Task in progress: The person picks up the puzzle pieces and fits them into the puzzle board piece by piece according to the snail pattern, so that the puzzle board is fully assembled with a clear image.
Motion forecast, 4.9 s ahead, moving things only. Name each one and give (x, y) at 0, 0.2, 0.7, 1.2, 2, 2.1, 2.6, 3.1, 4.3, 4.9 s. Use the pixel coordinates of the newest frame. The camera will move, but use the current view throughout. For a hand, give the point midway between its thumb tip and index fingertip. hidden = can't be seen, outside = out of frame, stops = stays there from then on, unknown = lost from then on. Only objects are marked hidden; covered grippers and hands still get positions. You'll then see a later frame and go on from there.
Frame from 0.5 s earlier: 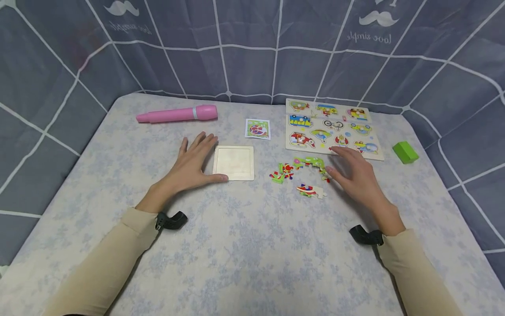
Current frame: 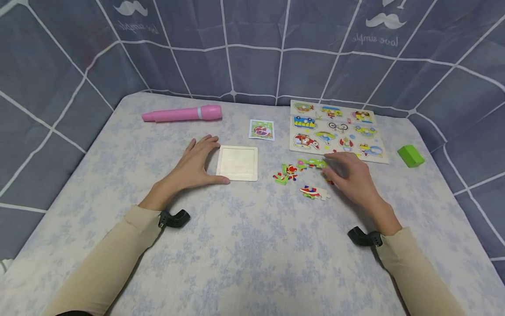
green and white corner puzzle piece: (321, 163) (321, 163) (322, 164) (318, 163) (318, 165) (318, 165) (319, 160) (276, 156) (260, 160) (259, 161)
right hand: (322, 163) (319, 165) (321, 166) (320, 165) (323, 165) (323, 166) (313, 157) (274, 150) (255, 159) (302, 150)

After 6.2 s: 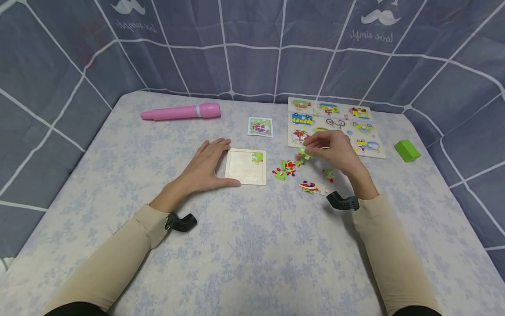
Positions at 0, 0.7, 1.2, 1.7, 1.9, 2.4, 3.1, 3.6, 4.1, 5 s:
green edge puzzle piece with red tab: (304, 154) (249, 153) (242, 155) stops
green puzzle piece with pink flower: (299, 160) (299, 160) (299, 160) (299, 160) (299, 160) (299, 160) (299, 160) (299, 160) (301, 158) (266, 150)
right hand: (303, 148) (248, 147) (242, 152) (244, 152) (244, 152) (245, 150) (261, 146) (294, 154) (298, 160) (265, 145)

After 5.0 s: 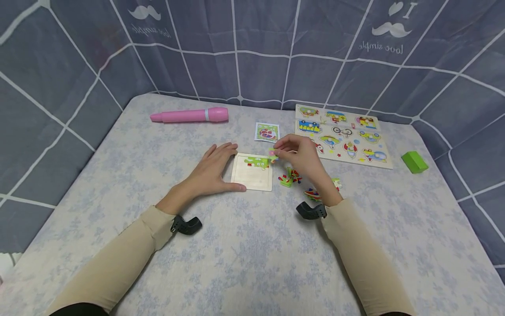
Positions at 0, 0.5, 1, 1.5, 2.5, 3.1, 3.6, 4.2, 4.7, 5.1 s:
green puzzle piece with pink flower: (273, 155) (244, 159) stops
green puzzle piece with red shell arc: (294, 172) (294, 172) (294, 172) (294, 172) (294, 172) (294, 172) (294, 171) (287, 163) (246, 164) (242, 168)
right hand: (272, 150) (243, 152) (239, 155) (240, 161) (242, 162) (287, 163) (294, 172) (287, 162) (250, 163) (242, 167)

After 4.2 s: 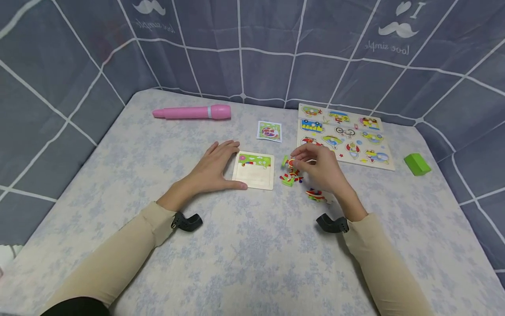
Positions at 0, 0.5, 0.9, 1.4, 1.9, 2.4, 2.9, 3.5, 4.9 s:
green puzzle piece with red shell arc: (289, 162) (248, 163) (244, 166) stops
right hand: (289, 161) (252, 161) (244, 165) (239, 170) (238, 168) (238, 168) (238, 168) (239, 169) (276, 171)

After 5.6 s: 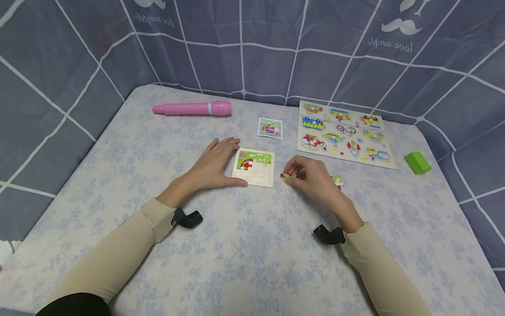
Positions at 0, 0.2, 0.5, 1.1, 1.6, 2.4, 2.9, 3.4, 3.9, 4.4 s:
green corner puzzle piece with red marks: (287, 176) (285, 174) (266, 169) (246, 171) (247, 169) (242, 172) stops
right hand: (283, 177) (280, 170) (262, 163) (242, 166) (243, 164) (237, 170) stops

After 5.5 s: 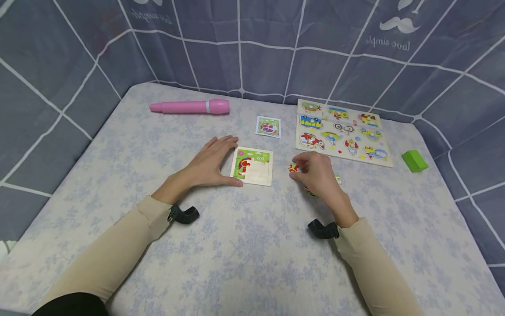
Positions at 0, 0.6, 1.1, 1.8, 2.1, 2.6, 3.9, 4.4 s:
red multicolored center puzzle piece: (294, 169) (293, 170) (268, 166) (253, 165) stops
right hand: (289, 168) (291, 166) (267, 160) (251, 160) (248, 166) (247, 167) (284, 167) (310, 187)

